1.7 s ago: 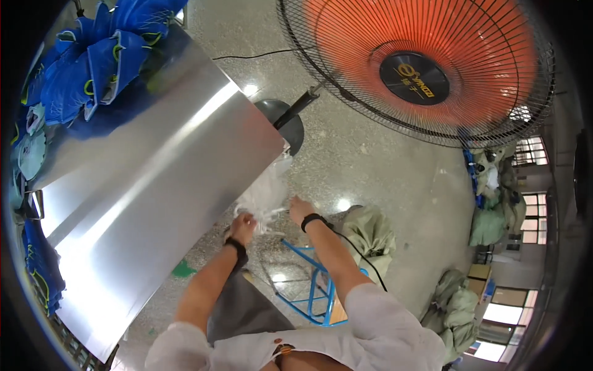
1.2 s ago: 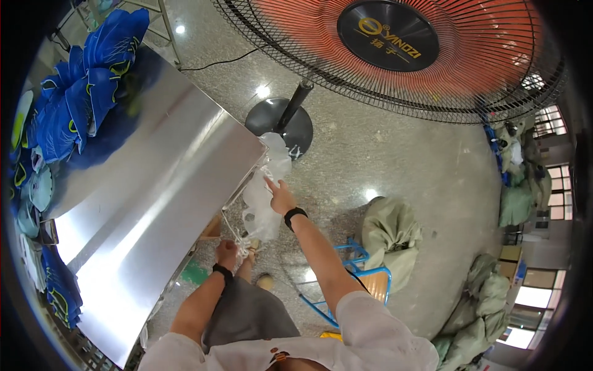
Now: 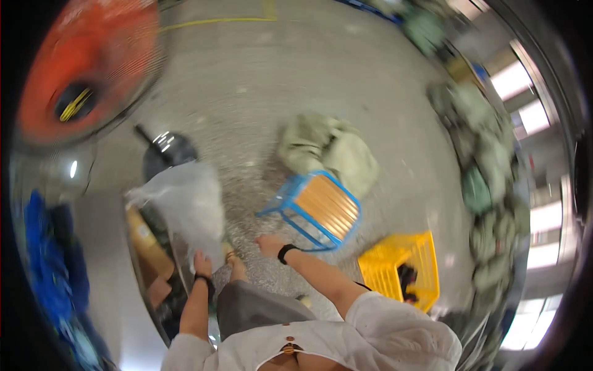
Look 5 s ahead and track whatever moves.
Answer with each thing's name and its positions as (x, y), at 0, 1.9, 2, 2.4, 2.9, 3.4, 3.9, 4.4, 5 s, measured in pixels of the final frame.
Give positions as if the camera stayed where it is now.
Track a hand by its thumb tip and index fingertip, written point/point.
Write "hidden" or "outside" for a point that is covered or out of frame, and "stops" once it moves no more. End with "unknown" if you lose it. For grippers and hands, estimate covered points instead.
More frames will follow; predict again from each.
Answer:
bundle of black and red shoe uppers: (407, 281) (418, 284) (423, 283) (471, 280) (457, 334) hidden hidden hidden hidden
left hand: (209, 256)/(206, 249) (316, 314)/(312, 312) unknown
right hand: (266, 245)/(260, 242) (388, 291)/(385, 292) (400, 290)/(399, 289) (476, 273)/(477, 272) (496, 313)/(502, 308) unknown

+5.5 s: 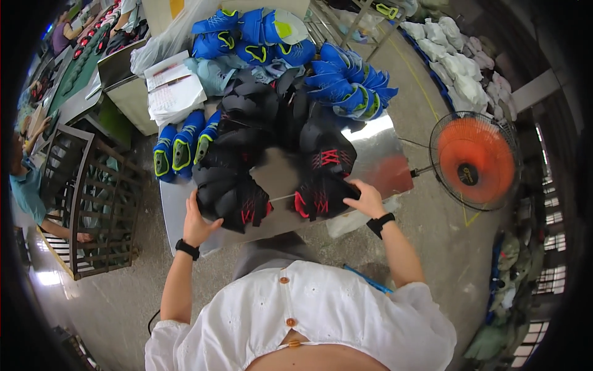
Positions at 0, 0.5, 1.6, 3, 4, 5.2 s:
bundle of black and red shoe uppers: (278, 148) (290, 132) (300, 149) (299, 146) (302, 146) (325, 145)
white tie string: hidden hidden hidden (288, 102) (321, 123) (351, 104)
black thread snips: hidden hidden hidden (283, 109) (334, 100) hidden
left hand: (218, 219)/(195, 187) (227, 163)/(223, 136) (289, 117)/(292, 110) (287, 97)/(282, 99) (307, 105)/(307, 97) (282, 210)/(267, 178)
right hand: (348, 198)/(351, 181) (360, 149)/(357, 145) (319, 127)/(317, 121) (279, 113)/(280, 118) (319, 102)/(317, 106) (355, 151)/(350, 140)

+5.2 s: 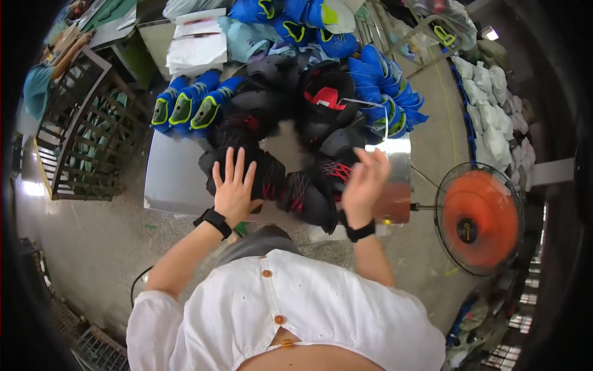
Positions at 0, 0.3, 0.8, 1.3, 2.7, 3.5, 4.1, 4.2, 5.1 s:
bundle of black and red shoe uppers: (329, 148) (335, 152) (344, 147) (332, 153) stops
stack of black and red shoe uppers: (248, 125) (247, 129) (246, 127) (250, 133) (244, 136) (227, 68) (95, 154) (91, 147) outside
white tie string: (371, 109) (371, 109) (274, 226) (283, 194) stops
left hand: (263, 201)/(257, 163) (235, 196)/(232, 160) (208, 191)/(210, 158) (220, 201)/(192, 165) (215, 185)/(205, 147) (165, 141)/(156, 85) (79, 216)/(67, 179) (77, 207)/(66, 171) outside
right hand: (359, 166)/(359, 152) (277, 183)/(281, 175) (290, 205)/(288, 199) (296, 70)/(314, 55) (274, 85)/(285, 71) (234, 2)/outside (67, 130)/(73, 127) (61, 132)/(66, 126) unknown

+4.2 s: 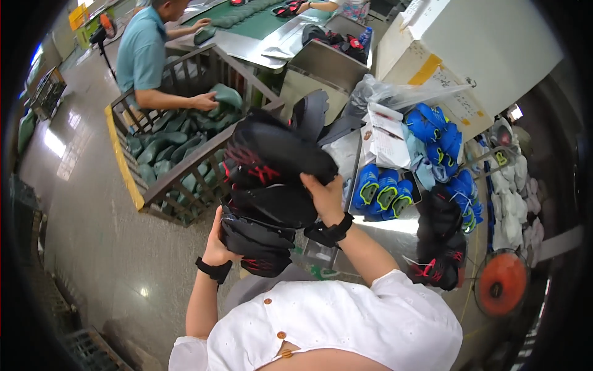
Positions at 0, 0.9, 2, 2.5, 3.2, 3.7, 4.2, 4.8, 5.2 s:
bundle of black and red shoe uppers: (441, 241) (441, 241) (441, 241) (441, 241) (445, 241) (418, 259) (271, 298) (79, 262) (57, 234)
stack of black and red shoe uppers: (273, 190) (357, 5) (336, 43) (336, 43) (336, 43) (336, 43) (336, 43) hidden hidden
white tie string: (419, 263) (419, 263) (419, 263) (419, 263) (414, 278) (410, 320) (239, 277) (108, 242) (77, 210)
black thread snips: hidden hidden hidden hidden hidden hidden hidden (84, 239) (68, 197)
left hand: (245, 257)/(223, 203) (337, 25)/(330, 1) (377, 106)/(378, 105) (422, 189)/(431, 188) (442, 202)/(438, 199) (430, 237)/(426, 245) (242, 317)/(243, 316) (96, 300)/(98, 299) (67, 280)/(67, 280)
right hand: (304, 172)/(305, 166) outside (397, 95)/(391, 94) (389, 277)/(388, 279) (420, 285)/(417, 285) (393, 312)/(390, 312) (318, 324)/(317, 327) (81, 237)/(83, 240) (65, 197)/(67, 200)

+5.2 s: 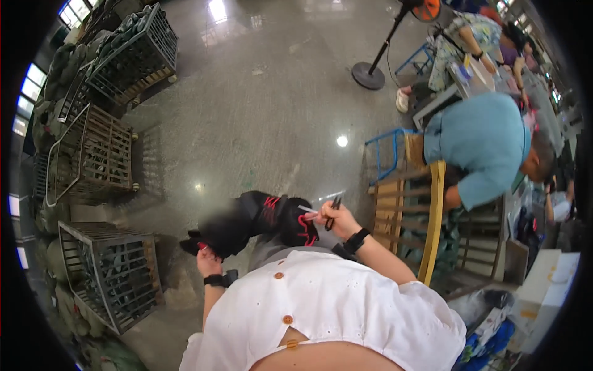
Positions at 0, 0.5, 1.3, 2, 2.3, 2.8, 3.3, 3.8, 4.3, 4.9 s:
bundle of black and red shoe uppers: (252, 221) (249, 85) outside outside outside outside (490, 42) (483, 50) (483, 50) hidden
white tie string: (309, 211) hidden hidden outside outside outside (451, 7) (468, 16) (452, 12) outside
black thread snips: (333, 213) (299, 53) hidden hidden hidden outside (481, 30) hidden hidden outside
left hand: (201, 250)/(204, 253) (211, 107)/(211, 108) outside outside outside outside (479, 25)/(480, 26) (457, 8)/(456, 9) (432, 0)/(431, 1) outside
right hand: (324, 206)/(325, 214) (294, 49)/(294, 53) (338, 2)/(339, 1) outside outside outside (479, 29)/(477, 29) (456, 8)/(458, 12) outside outside

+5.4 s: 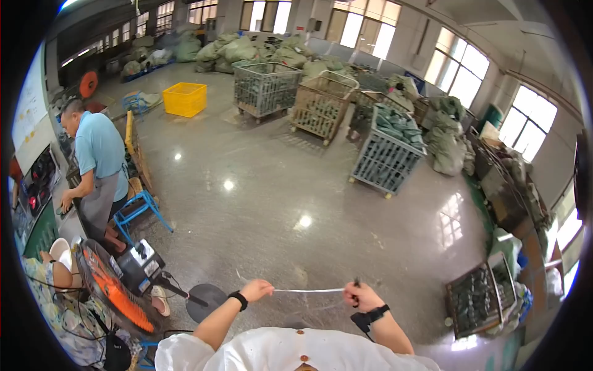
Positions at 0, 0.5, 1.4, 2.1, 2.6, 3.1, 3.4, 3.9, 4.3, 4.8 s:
white tie string: (308, 290) (248, 204) (203, 118) (159, 96) (153, 91) (137, 95) (130, 96) (125, 92) (131, 88) (126, 91)
black thread snips: (356, 292) (276, 183) hidden hidden hidden hidden hidden hidden (138, 85) (131, 89)
left hand: (275, 295)/(273, 291) (271, 190)/(274, 188) (195, 117)/(198, 117) (158, 96)/(161, 96) (151, 93)/(152, 94) (137, 93)/(138, 95) (129, 95)/(129, 97) (124, 91)/(126, 92) (127, 90)/(127, 91) (122, 91)/(123, 91)
right hand: (344, 290)/(346, 297) (269, 183)/(271, 187) (220, 120)/(222, 120) (169, 91)/(167, 92) (154, 90)/(153, 89) (138, 94)/(138, 95) (130, 97)/(130, 98) (126, 91)/(125, 92) (136, 86)/(136, 86) (130, 90)/(130, 91)

